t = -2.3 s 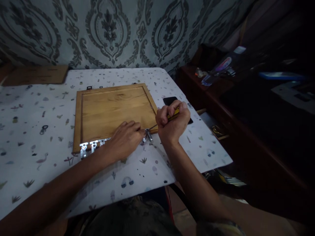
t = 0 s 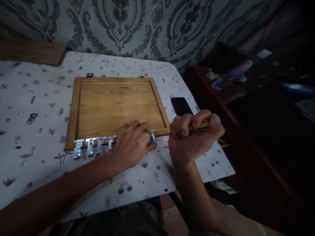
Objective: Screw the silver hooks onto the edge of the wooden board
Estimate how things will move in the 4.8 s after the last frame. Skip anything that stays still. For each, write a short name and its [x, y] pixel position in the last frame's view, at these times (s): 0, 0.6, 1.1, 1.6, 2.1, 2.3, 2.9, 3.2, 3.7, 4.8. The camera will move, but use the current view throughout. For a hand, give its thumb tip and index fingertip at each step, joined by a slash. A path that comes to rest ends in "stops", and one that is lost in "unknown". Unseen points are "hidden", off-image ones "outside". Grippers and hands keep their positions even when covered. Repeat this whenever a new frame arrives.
yellow and black screwdriver: [184, 129] [183, 126] [178, 124] [176, 128] [181, 129] stops
left hand: [153, 143]/[146, 139] [153, 143]/[147, 139] [153, 144]/[146, 139] [151, 143]/[147, 138] [144, 155]/[149, 150] [143, 157]/[149, 154] [149, 133]/[152, 135] [149, 132]/[152, 134] [149, 133]/[152, 130] [150, 133]/[150, 129]
right hand: [211, 106]/[196, 127] [208, 105]/[193, 123] [202, 101]/[187, 122] [199, 105]/[184, 126] [205, 109]/[183, 128] [207, 110]/[183, 128] [208, 110]/[185, 128] [209, 108]/[186, 128] [209, 106]/[187, 127] [215, 108]/[187, 128]

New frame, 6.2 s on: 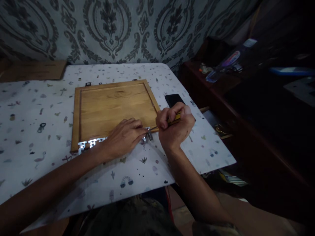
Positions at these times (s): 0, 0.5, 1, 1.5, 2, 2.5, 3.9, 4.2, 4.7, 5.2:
yellow and black screwdriver: [167, 121] [167, 122] [167, 122] [166, 122] [165, 123] [173, 123] [169, 129] [162, 134] [163, 134] [190, 131]
left hand: [146, 135]/[145, 137] [145, 135]/[147, 136] [150, 144]/[142, 129] [152, 140]/[144, 131] [151, 140]/[144, 135] [151, 140]/[144, 136] [150, 140]/[144, 133] [151, 139]/[144, 135] stops
right hand: [186, 101]/[173, 121] [186, 102]/[172, 121] [185, 103]/[172, 121] [184, 101]/[172, 121] [183, 101]/[174, 121] [194, 101]/[184, 121] [160, 127]/[161, 132] [153, 135]/[152, 136] [153, 135]/[152, 136] [183, 108]/[182, 125]

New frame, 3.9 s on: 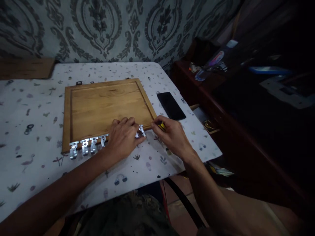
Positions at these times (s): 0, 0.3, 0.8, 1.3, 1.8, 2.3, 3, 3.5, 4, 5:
yellow and black screwdriver: [160, 125] [154, 131] [155, 131] [177, 125] [158, 114] [154, 114] [154, 116] [157, 117] [158, 118] [159, 116]
left hand: [143, 137]/[137, 131] [144, 136]/[138, 132] [143, 137]/[138, 133] [143, 137]/[137, 133] [144, 137]/[137, 131] [143, 137]/[137, 131] [134, 131]/[131, 133] [130, 155]/[139, 138] [129, 149]/[130, 143] [127, 151]/[133, 148]
right hand: [151, 124]/[153, 129] [146, 132]/[145, 133] [146, 132]/[145, 133] [171, 104]/[171, 121] [171, 82]/[166, 108] [163, 84]/[160, 108] [160, 86]/[157, 109] [160, 88]/[155, 110] [161, 92]/[156, 111] [162, 92]/[156, 113]

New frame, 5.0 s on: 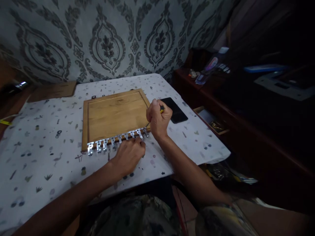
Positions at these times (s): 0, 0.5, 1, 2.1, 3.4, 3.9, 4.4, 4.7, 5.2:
yellow and black screwdriver: [156, 116] [153, 116] [152, 115] [152, 116] [151, 116] [151, 116] [153, 117] [155, 123] [156, 124]
left hand: [133, 150]/[139, 148] [138, 137]/[143, 140] [142, 131]/[142, 128] [144, 131]/[143, 127] [148, 144]/[141, 133] [148, 138]/[141, 133] [147, 138]/[141, 134] stops
right hand: [154, 98]/[154, 114] [152, 97]/[156, 113] [153, 97]/[157, 114] [152, 98]/[157, 114] [151, 97]/[157, 114] [150, 97]/[156, 114] [154, 95]/[160, 114] [159, 102]/[166, 123] [162, 103]/[169, 122]

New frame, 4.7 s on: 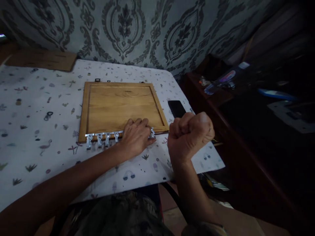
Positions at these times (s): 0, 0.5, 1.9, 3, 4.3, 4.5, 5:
yellow and black screwdriver: [181, 130] [177, 129] [182, 130] [170, 130] [169, 127] [169, 126] [172, 130]
right hand: [198, 108]/[193, 133] [195, 108]/[192, 130] [208, 107]/[198, 130] [180, 112]/[175, 133] [178, 109]/[173, 128] [177, 109]/[172, 128] [183, 110]/[178, 132]

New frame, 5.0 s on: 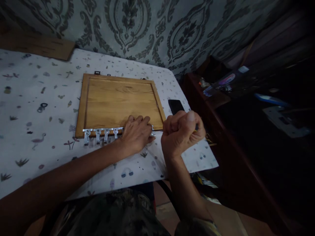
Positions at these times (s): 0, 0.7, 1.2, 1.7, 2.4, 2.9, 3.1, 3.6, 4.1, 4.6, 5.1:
yellow and black screwdriver: [176, 128] [179, 127] [173, 127] [174, 125] [174, 125] [174, 125] [174, 125] [175, 124] [175, 122] [176, 122] [177, 120]
right hand: [190, 108]/[182, 131] [197, 106]/[188, 130] [199, 104]/[187, 123] [202, 106]/[191, 123] [203, 105]/[191, 122] [204, 104]/[190, 122] [205, 104]/[191, 122] [207, 104]/[193, 121] [207, 101]/[192, 120] [206, 100]/[192, 118] [212, 97]/[195, 116]

